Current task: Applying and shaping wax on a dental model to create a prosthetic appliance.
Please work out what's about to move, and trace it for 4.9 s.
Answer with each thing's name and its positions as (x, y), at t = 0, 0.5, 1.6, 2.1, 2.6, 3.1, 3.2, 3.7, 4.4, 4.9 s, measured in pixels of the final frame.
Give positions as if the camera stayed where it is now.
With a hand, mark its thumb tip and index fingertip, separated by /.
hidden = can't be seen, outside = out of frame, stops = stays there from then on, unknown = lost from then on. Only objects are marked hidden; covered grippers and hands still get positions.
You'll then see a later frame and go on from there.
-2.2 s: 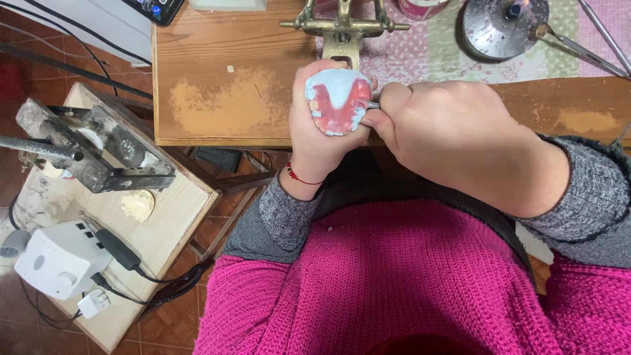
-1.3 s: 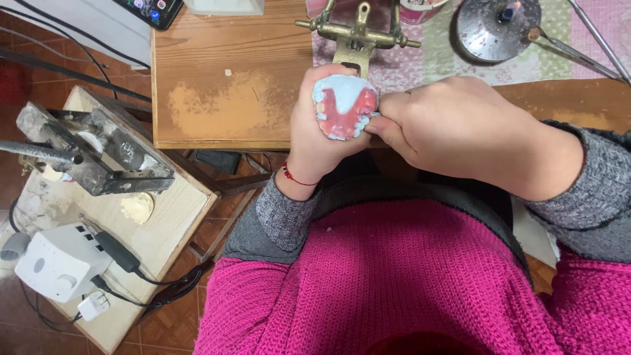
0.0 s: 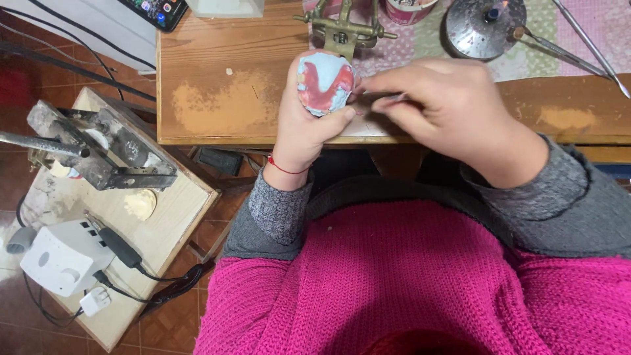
blue dental model with pink wax on brass articulator: (326, 81) (325, 84) (326, 88) (297, 80) (297, 82) (294, 84) (280, 79) (292, 85) (284, 70) (284, 70)
steel scalpel knife: (392, 100) (364, 89) (374, 96) (482, 66) (611, 22) hidden hidden hidden hidden hidden
left hand: (350, 111)/(329, 58) (357, 111)/(326, 58) (358, 112)/(322, 64) (318, 109)/(298, 62) (308, 118)/(301, 64) (310, 118)/(290, 70) (303, 113)/(280, 68) (304, 120)/(288, 77) (297, 121)/(265, 57) (277, 125)/(250, 85)
right hand: (379, 103)/(375, 84) (368, 101)/(382, 81) (378, 101)/(392, 98) (492, 78)/(513, 64) (628, 40)/(610, 32) (516, 78)/(500, 76) (518, 85)/(498, 84) (399, 129)/(403, 115) (328, 140)/(329, 108) (416, 136)/(404, 132)

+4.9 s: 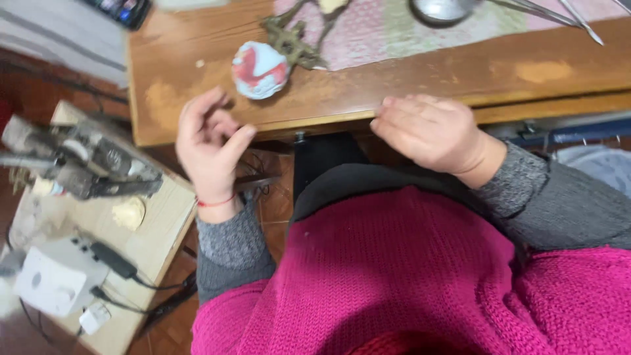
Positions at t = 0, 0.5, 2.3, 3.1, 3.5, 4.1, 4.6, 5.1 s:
steel pliers: hidden hidden hidden outside outside (445, 55) (302, 114) (324, 125)
left hand: (253, 130)/(220, 93) (346, 162)/(341, 141) (241, 125)/(198, 101) (251, 130)/(246, 127) (271, 163)/(262, 157) (282, 154)/(273, 144) (293, 169)/(277, 161) (303, 169)/(280, 149)
right hand: (392, 128)/(380, 124) outside (600, 136)/(586, 135) (592, 87)/(596, 89) unknown

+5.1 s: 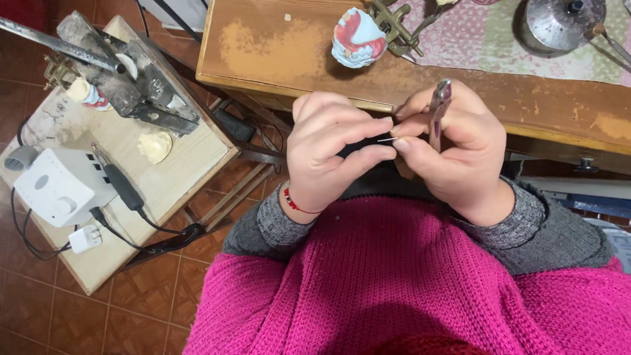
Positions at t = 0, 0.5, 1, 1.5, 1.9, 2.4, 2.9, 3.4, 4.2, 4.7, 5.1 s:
steel pliers: (438, 113) (414, 134) (395, 137) (398, 139) (399, 143) (401, 152) (402, 151) (404, 160) (416, 123) (442, 125) (425, 164)
small wire clasp: (387, 140) (379, 128) (375, 128) (377, 131) (381, 136) (388, 149) (393, 150) (391, 156) (377, 144) (395, 148) (400, 155)
left hand: (392, 151)/(382, 124) (373, 133)/(360, 133) (371, 131)/(357, 132) (373, 134)/(362, 135) (373, 139)/(372, 135) (379, 153)/(377, 150) (384, 157)/(381, 151) (382, 162)/(376, 158) (373, 150)/(370, 144) (390, 153)/(386, 146) (389, 152)/(390, 147)
right hand: (401, 138)/(403, 135) (395, 145)/(388, 140) (393, 143)/(378, 135) (392, 141)/(379, 138) (388, 140)/(384, 150) (384, 151)/(387, 162) (384, 140)/(389, 145) (387, 157)/(391, 168) (389, 156)/(382, 144) (398, 152)/(405, 147) (395, 146)/(406, 147)

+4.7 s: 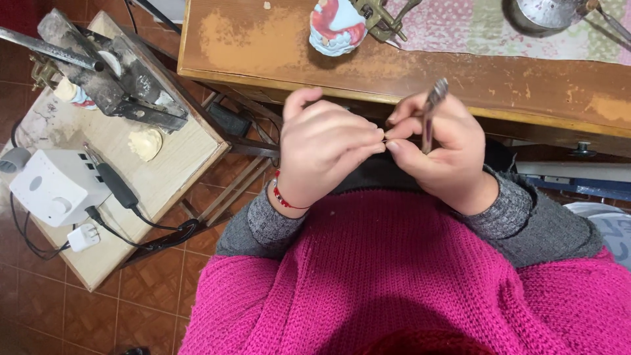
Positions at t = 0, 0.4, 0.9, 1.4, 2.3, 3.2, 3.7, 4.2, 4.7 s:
steel pliers: (432, 113) (415, 155) (393, 134) (385, 141) (384, 141) (384, 141) (383, 154) (383, 142) (387, 147)
small wire clasp: (385, 139) (390, 146) (367, 131) (358, 117) (353, 112) (355, 120) (354, 137) (350, 126) (359, 140)
left hand: (380, 145)/(375, 138) (379, 143)/(380, 138) (360, 139)/(349, 136) (356, 129)/(350, 127) (355, 125)/(347, 125) (350, 129)/(356, 114) (354, 141)/(355, 134) (348, 135)/(353, 130) (356, 147)/(352, 147)
right hand: (389, 143)/(396, 138) (385, 137)/(396, 138) (406, 170)/(374, 158) (409, 182)/(360, 160) (405, 174)/(371, 160) (399, 163)/(380, 165) (402, 179)/(396, 189) (405, 165)/(394, 170) (419, 165)/(414, 169)

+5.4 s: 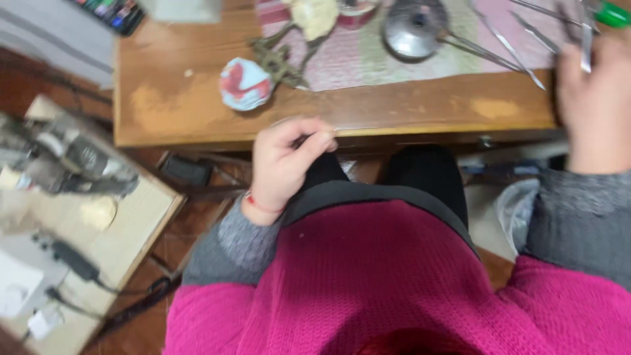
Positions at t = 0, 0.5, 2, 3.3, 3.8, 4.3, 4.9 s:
blue dental model with pink wax on brass articulator: (246, 84) (246, 84) (246, 84) (253, 90) (250, 92) (251, 94) (251, 97)
small wire clasp: (334, 132) (344, 144) (262, 105) (275, 104) (269, 102) (271, 104) (272, 106)
left hand: (326, 137)/(329, 134) (335, 145)/(338, 140) (257, 118)/(251, 111) (274, 112)/(234, 71) (273, 111)/(231, 74) (273, 113)/(220, 78) (273, 119)/(221, 86)
right hand: (573, 63)/(583, 63) (462, 102)/(469, 96) (279, 101)/(267, 89) (282, 98)/(285, 93) (277, 98)/(266, 91) (282, 101)/(262, 92) (283, 103)/(267, 94)

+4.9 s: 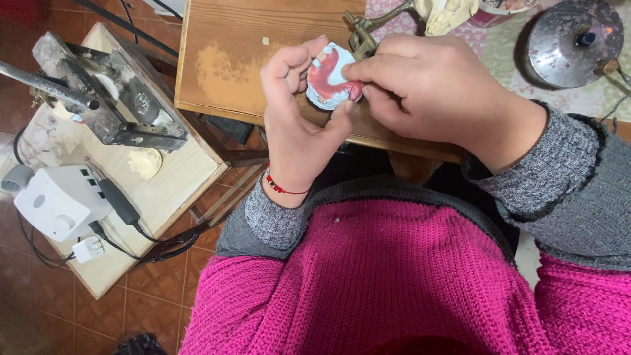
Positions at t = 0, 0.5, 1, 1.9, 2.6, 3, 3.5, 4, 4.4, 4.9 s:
blue dental model with pink wax on brass articulator: (333, 76) (332, 76) (345, 59) stops
steel pliers: hidden hidden hidden hidden outside outside outside (504, 169) (492, 166) (479, 152)
small wire clasp: (355, 92) (352, 92) (350, 91) (367, 108) (491, 147) (473, 133) (476, 136) (473, 143) (460, 132) (451, 120)
left hand: (348, 103)/(303, 58) (346, 103)/(303, 57) (339, 95)/(337, 79) (356, 112)/(357, 109) (483, 146)/(482, 138) (467, 132)/(466, 124) (461, 145)/(463, 135) (454, 151)/(460, 142) (452, 142)/(450, 132) (448, 127)/(441, 121)
right hand: (367, 90)/(353, 77) (364, 89)/(355, 82) (363, 96)/(352, 81) (382, 103)/(372, 102) (575, 129)/(577, 119) outside outside/(622, 192) (490, 203)/(450, 173) (484, 191)/(452, 170) (479, 169)/(456, 157)

